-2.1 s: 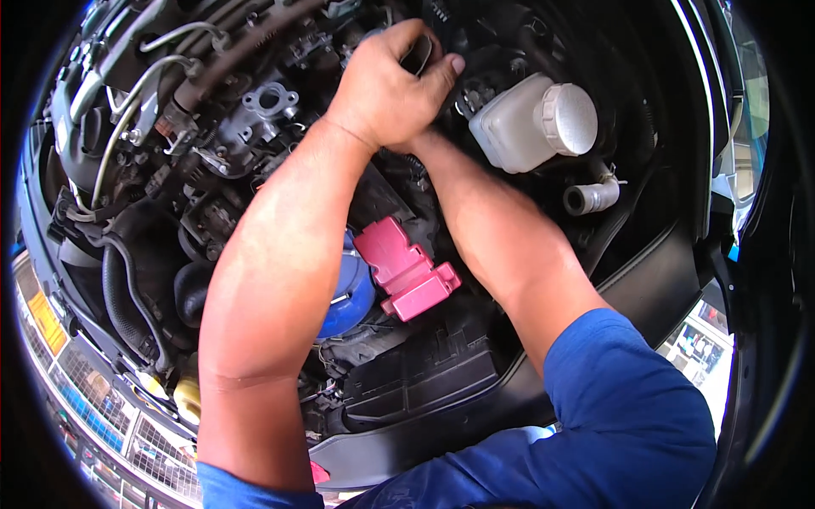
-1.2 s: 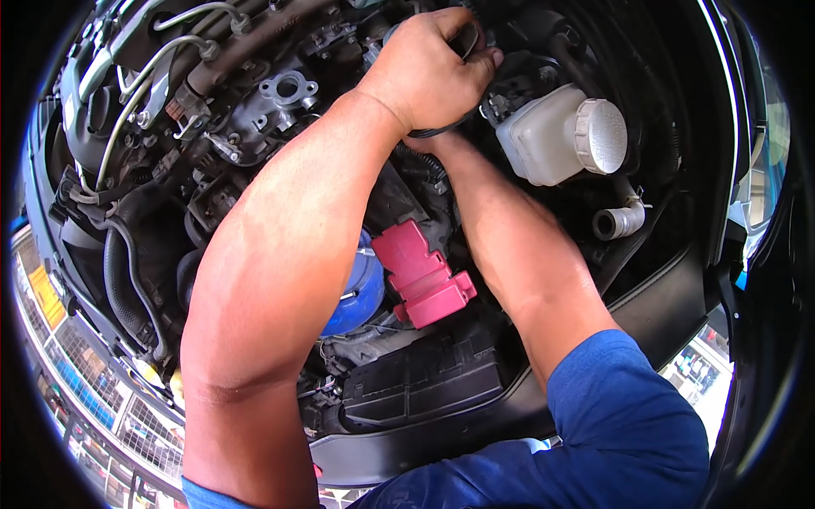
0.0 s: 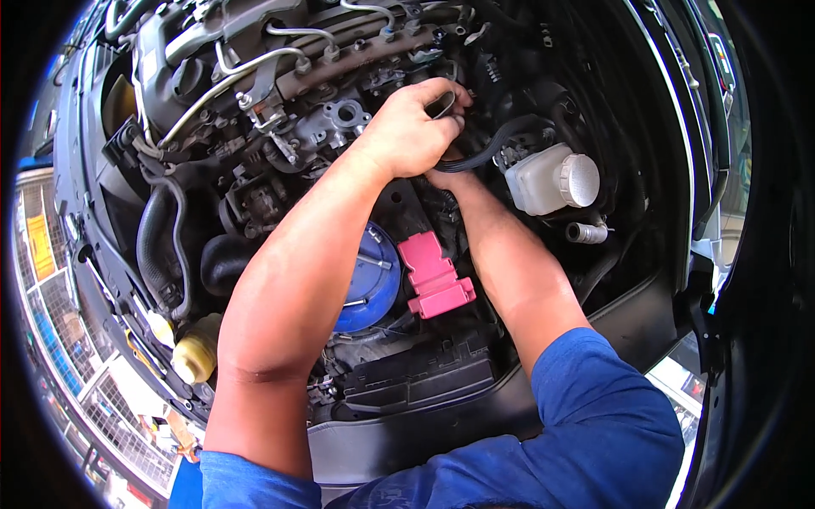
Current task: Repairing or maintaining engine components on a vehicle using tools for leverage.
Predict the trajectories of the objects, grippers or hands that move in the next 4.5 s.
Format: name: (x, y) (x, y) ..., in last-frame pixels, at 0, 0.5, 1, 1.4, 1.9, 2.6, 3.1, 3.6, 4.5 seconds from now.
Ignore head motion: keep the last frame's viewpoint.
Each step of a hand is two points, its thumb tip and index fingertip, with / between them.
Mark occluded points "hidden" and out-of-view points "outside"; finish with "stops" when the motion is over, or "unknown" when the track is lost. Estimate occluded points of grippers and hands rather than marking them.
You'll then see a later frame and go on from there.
metal pipe with a flattened end: (439, 107) (408, 128) (309, 351) (349, 354) (375, 347) stops
ratchet wrench with socket: hidden hidden (439, 131) (447, 153) (475, 184) (513, 301) (455, 277) (420, 291) (400, 295)
left hand: (456, 123)/(463, 108) (452, 137)/(474, 110) (335, 370)/(344, 359) (389, 394)/(405, 370) (341, 313)/(332, 296) (318, 252)/(323, 241) (320, 304)/(322, 299) (361, 323)/(372, 295) (332, 262)/(333, 251)
right hand: (406, 152)/(408, 121) (407, 150)/(404, 131) (415, 144)/(417, 148) (444, 164)/(446, 153) (463, 202)/(468, 188) (522, 351)/(510, 236) (452, 296)/(431, 178) (438, 308)/(396, 253) (425, 313)/(377, 265)

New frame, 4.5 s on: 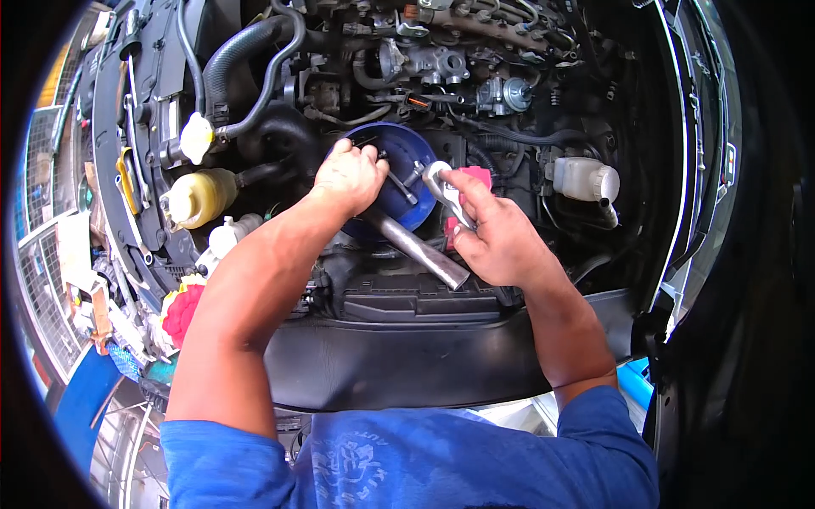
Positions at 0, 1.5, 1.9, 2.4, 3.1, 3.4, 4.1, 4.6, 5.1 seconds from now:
metal pipe with a flattened end: (410, 244) (410, 242) (408, 232) (378, 170) (383, 180) (372, 187) (433, 121) (503, 76) (516, 84)
ratchet wrench with socket: (455, 206) (504, 184) (515, 146) (502, 134) (485, 119) (478, 113) (496, 119) hidden hidden
left hand: (371, 174)/(373, 166) (416, 270)/(435, 260) (419, 261)/(440, 245) (366, 190)/(390, 165) (367, 194)/(392, 171) (368, 194)/(388, 174) (416, 144)/(422, 89) (485, 82)/(512, 46) (505, 89)/(521, 61)
right hand: (466, 231)/(449, 173) (511, 166)/(501, 165) (527, 128)/(516, 127) (521, 113)/(516, 107) (523, 108)/(519, 109) (486, 102)/(482, 104) (495, 105)/(491, 107) (467, 105)/(465, 107) (484, 105)/(478, 109)

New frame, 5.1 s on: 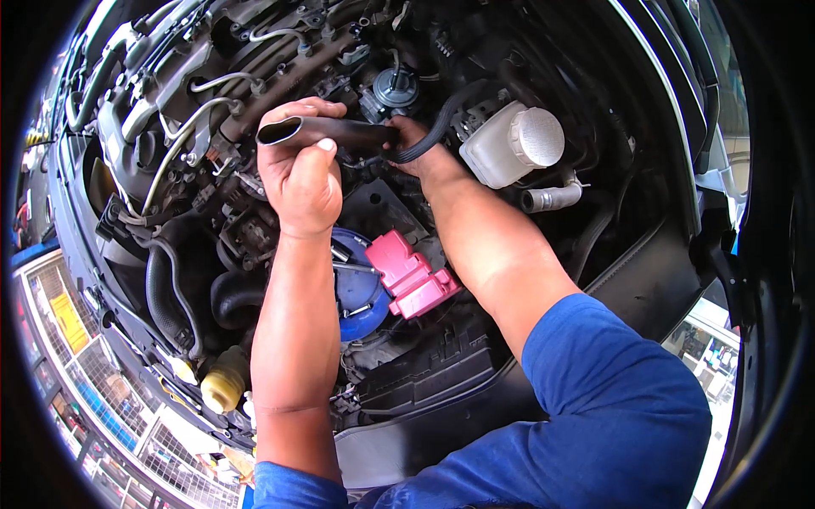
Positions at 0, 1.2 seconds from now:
metal pipe with a flattened end: (327, 132) (365, 104)
left hand: (321, 152)/(304, 110) (400, 105)/(397, 95)

